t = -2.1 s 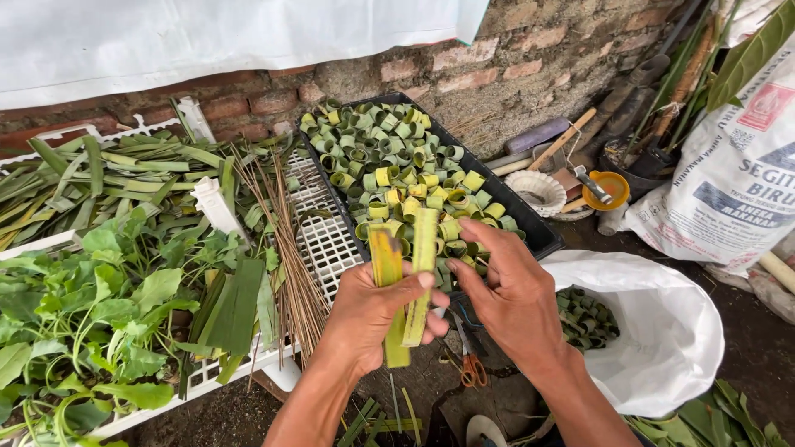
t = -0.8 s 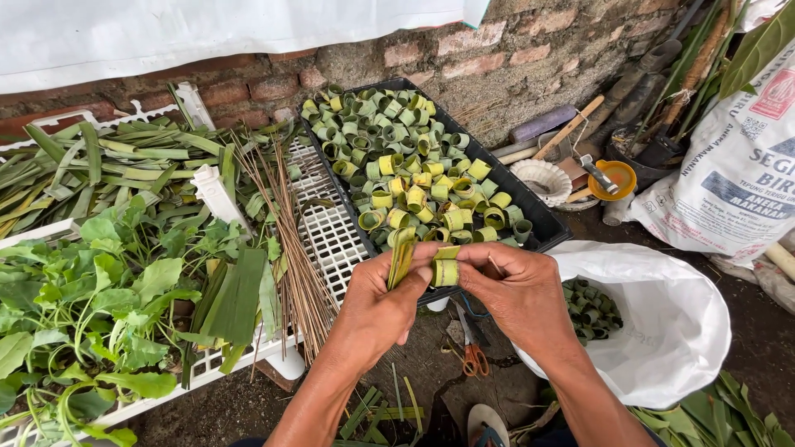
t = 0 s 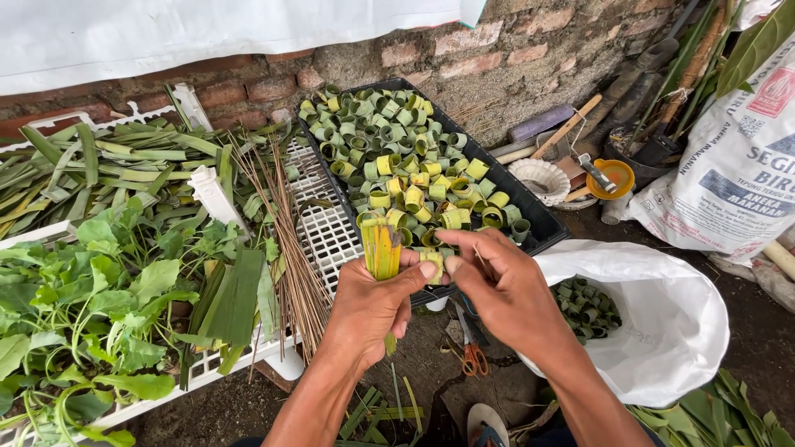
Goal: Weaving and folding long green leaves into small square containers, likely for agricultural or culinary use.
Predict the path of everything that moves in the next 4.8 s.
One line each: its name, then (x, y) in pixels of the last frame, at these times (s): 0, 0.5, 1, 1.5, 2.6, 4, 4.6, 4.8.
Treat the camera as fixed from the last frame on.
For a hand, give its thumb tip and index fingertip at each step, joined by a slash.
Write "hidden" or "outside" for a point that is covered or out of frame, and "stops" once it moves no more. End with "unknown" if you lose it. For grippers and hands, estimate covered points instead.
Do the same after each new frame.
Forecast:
bundle of leaf strips: (383, 267) (363, 258) (393, 263) (396, 269) (387, 269) (389, 254) (417, 281) (413, 284)
pale green leaf strip: (431, 267) (414, 253) (419, 246) (425, 253) (437, 260) hidden hidden hidden
yellow-green leaf strip: hidden hidden hidden hidden hidden (412, 242) (454, 267) (454, 270)
thin wooden stick: hidden hidden hidden hidden hidden (503, 251) (512, 304) (516, 305)
left hand: (427, 270)/(418, 267) (407, 258)/(405, 247) (415, 260)/(422, 258) (425, 269)/(431, 254) (430, 278)/(430, 266) (414, 240)/(417, 235) (431, 235)/(441, 254) (425, 237)/(444, 252)
right hand: (450, 268)/(434, 241) (465, 248)/(436, 226) (437, 279)/(427, 259) (432, 278)/(433, 271) (458, 277)/(451, 268) (482, 246)/(480, 215) (471, 243)/(481, 205) (476, 244)/(483, 206)

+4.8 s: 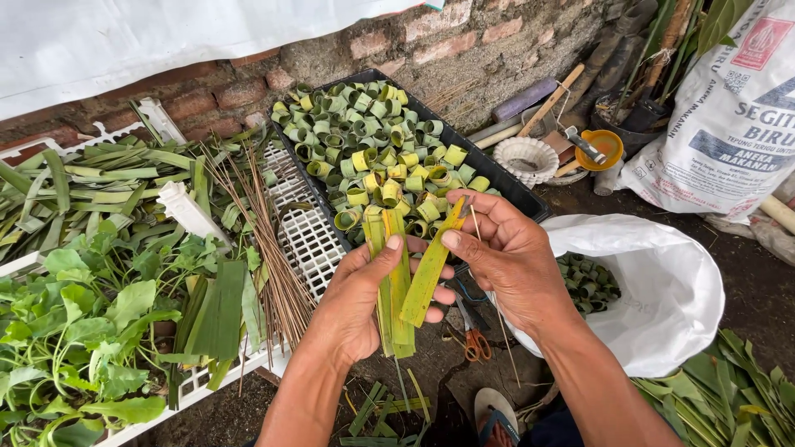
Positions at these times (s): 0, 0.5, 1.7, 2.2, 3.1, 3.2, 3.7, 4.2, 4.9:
bundle of leaf strips: (390, 283) (383, 275) (368, 265) (377, 271) (369, 258) (372, 258) (371, 267) (373, 257) (369, 287)
yellow-green leaf strip: (430, 264) (438, 252) (411, 271) (418, 286) (423, 257) (424, 261) (427, 263) (421, 266) (425, 299)
thin wooden stick: (496, 296) (494, 284) hidden hidden hidden hidden (469, 260) (465, 262) (460, 266)
left hand: (397, 233)/(420, 247) (417, 267)/(416, 254) (407, 260)/(404, 282) (414, 270)/(408, 288) (406, 257)/(390, 221) (408, 258)/(390, 221) (404, 255)/(420, 248) (424, 271)/(404, 275) (417, 297)/(411, 294)
right hand: (449, 236)/(455, 196) (446, 247)/(460, 186) (434, 244)/(432, 216) (441, 250)/(427, 225) (427, 260)/(418, 246) (430, 264)/(418, 250) (434, 263)/(430, 244) (432, 267)/(431, 255) (435, 303)/(428, 285)

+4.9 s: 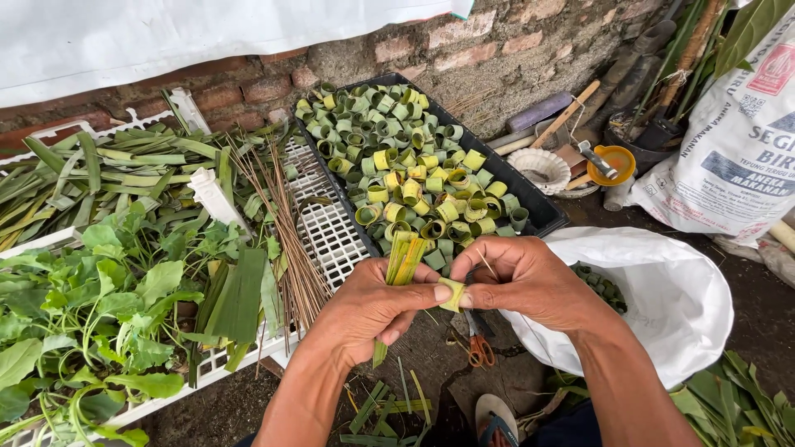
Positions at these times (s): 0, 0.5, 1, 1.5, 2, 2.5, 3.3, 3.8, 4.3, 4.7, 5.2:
bundle of leaf strips: (397, 279) (387, 264) (385, 264) (383, 273) (377, 249) (416, 264) (383, 270) (387, 274) (399, 253) (384, 256) (398, 250)
yellow-green leaf strip: (451, 294) (432, 269) (434, 270) (438, 268) (423, 247) (433, 246) (432, 255) (436, 258) (429, 250) (429, 248) (438, 239)
thin wooden stick: (487, 264) (486, 262) (484, 260) (483, 258) hidden hidden (572, 271) (534, 248) (545, 269) (511, 292) (475, 316)
left hand: (444, 292)/(437, 289) (430, 265)/(424, 265) (428, 267)/(425, 263) (432, 266)/(429, 256) (415, 251)/(411, 241) (422, 254)/(433, 242) (419, 261)/(423, 253) (424, 266)/(430, 257) (430, 266)/(431, 259) (426, 253)/(423, 245) (440, 252)/(439, 245)
right hand: (461, 299)/(455, 282) (451, 265)/(445, 255) (454, 258)/(446, 249) (456, 262)/(443, 246) (452, 263)/(439, 239) (445, 259)/(430, 242) (465, 257)/(441, 249) (463, 256)/(443, 255) (449, 269)/(442, 259) (447, 258)/(445, 250) (480, 226)/(473, 224)

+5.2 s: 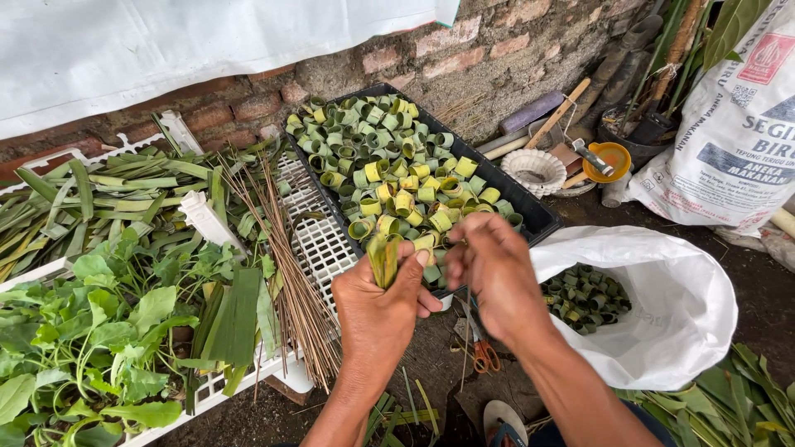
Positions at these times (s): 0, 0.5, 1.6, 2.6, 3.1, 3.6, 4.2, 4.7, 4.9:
bundle of leaf strips: (384, 262) (368, 260) (353, 280) (360, 278) (324, 265) (352, 258) (356, 260) stops
yellow-green leaf strip: (424, 248) (407, 244) hidden hidden hidden hidden hidden hidden hidden
thin wooden stick: (467, 323) (444, 250) (498, 218) (444, 286) (433, 290) (422, 294) (430, 285) (437, 281) hidden
left hand: (426, 261)/(424, 254) (408, 258)/(405, 253) (372, 238)/(377, 222) (356, 243)/(391, 232) (314, 239)/(328, 220) (328, 231)/(354, 218) (337, 232)/(355, 218) (350, 235)/(362, 220) (350, 242)/(364, 220)
right hand: (466, 231)/(460, 229) (426, 255)/(420, 244) (480, 213)/(476, 199) (420, 301)/(413, 315) (445, 407)/(426, 397) (376, 323)/(379, 278) (409, 289)/(392, 276) (410, 274)/(399, 264) (417, 275)/(406, 265)

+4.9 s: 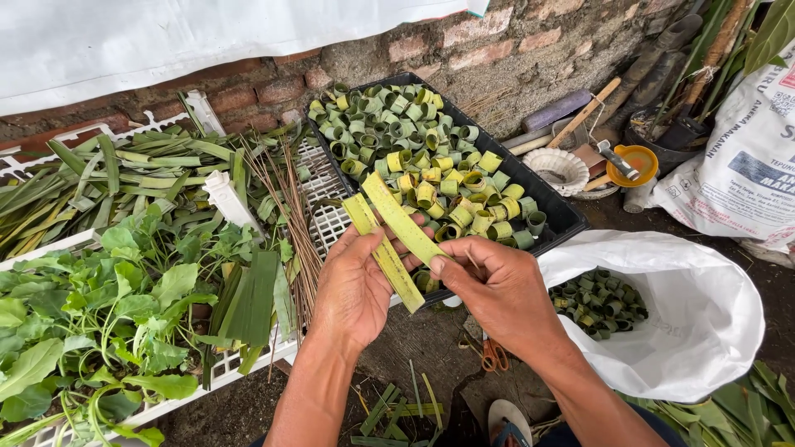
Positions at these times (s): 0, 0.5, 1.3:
bundle of leaf strips: (383, 253) (365, 247) (369, 251)
light green leaf strip: (404, 222) (380, 240) (380, 244)
left hand: (375, 230)/(389, 210) (350, 218)/(374, 201) (376, 231)/(382, 205)
right hand: (441, 267)/(430, 257) (416, 288)/(408, 290) (413, 285)/(409, 292)

